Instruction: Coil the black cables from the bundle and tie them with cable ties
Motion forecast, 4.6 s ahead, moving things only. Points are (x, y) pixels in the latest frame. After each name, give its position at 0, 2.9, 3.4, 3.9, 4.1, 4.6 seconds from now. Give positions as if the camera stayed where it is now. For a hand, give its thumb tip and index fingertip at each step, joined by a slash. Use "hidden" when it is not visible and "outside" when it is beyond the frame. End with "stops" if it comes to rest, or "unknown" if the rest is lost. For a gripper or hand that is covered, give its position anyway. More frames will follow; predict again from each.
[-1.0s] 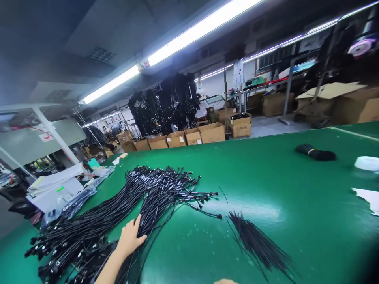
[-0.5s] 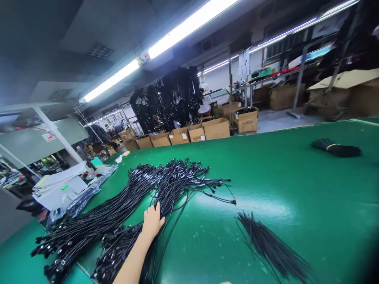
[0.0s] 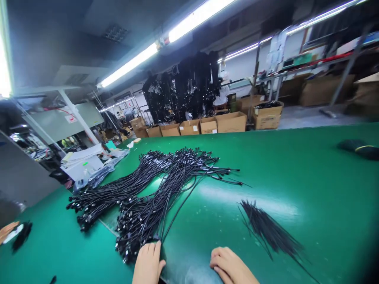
right hand: (214, 264)/(212, 273) outside (307, 283)/(268, 275) (285, 264)/(276, 272) (282, 261)/(279, 280) (289, 269)/outside

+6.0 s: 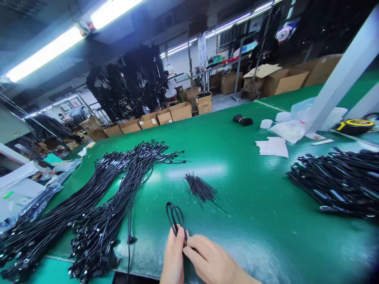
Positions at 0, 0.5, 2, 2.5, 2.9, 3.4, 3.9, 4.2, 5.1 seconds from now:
single black cable: (178, 229) (190, 239) (206, 250) (209, 248) (202, 242) (194, 236) (197, 242) (196, 250) (190, 248)
left hand: (182, 227)/(187, 231) (194, 242)/(198, 237) unknown
right hand: (194, 254)/(182, 252) (192, 233)/(188, 224) (206, 221)/(200, 243) (195, 218)/(199, 240) (226, 209)/(226, 211) (230, 217)/(230, 221) (206, 226)/(194, 207) (203, 223)/(191, 213) (201, 225)/(193, 220)

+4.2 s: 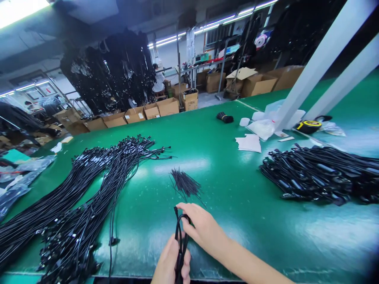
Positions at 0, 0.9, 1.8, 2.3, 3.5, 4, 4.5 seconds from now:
single black cable: (180, 245) (174, 243) (174, 239) (182, 250) hidden hidden (169, 236)
black cable tie: hidden hidden (199, 201) (199, 201) hidden (197, 185) (199, 187)
left hand: (176, 237)/(185, 233) (172, 234)/(184, 242) (174, 237)/(182, 245) (184, 261)/(187, 272) unknown
right hand: (187, 218)/(175, 209) (185, 220)/(178, 215) (179, 216)/(184, 228) (176, 224)/(170, 220) (198, 181)/(199, 182) (201, 184)/(202, 187) (201, 185)/(203, 189)

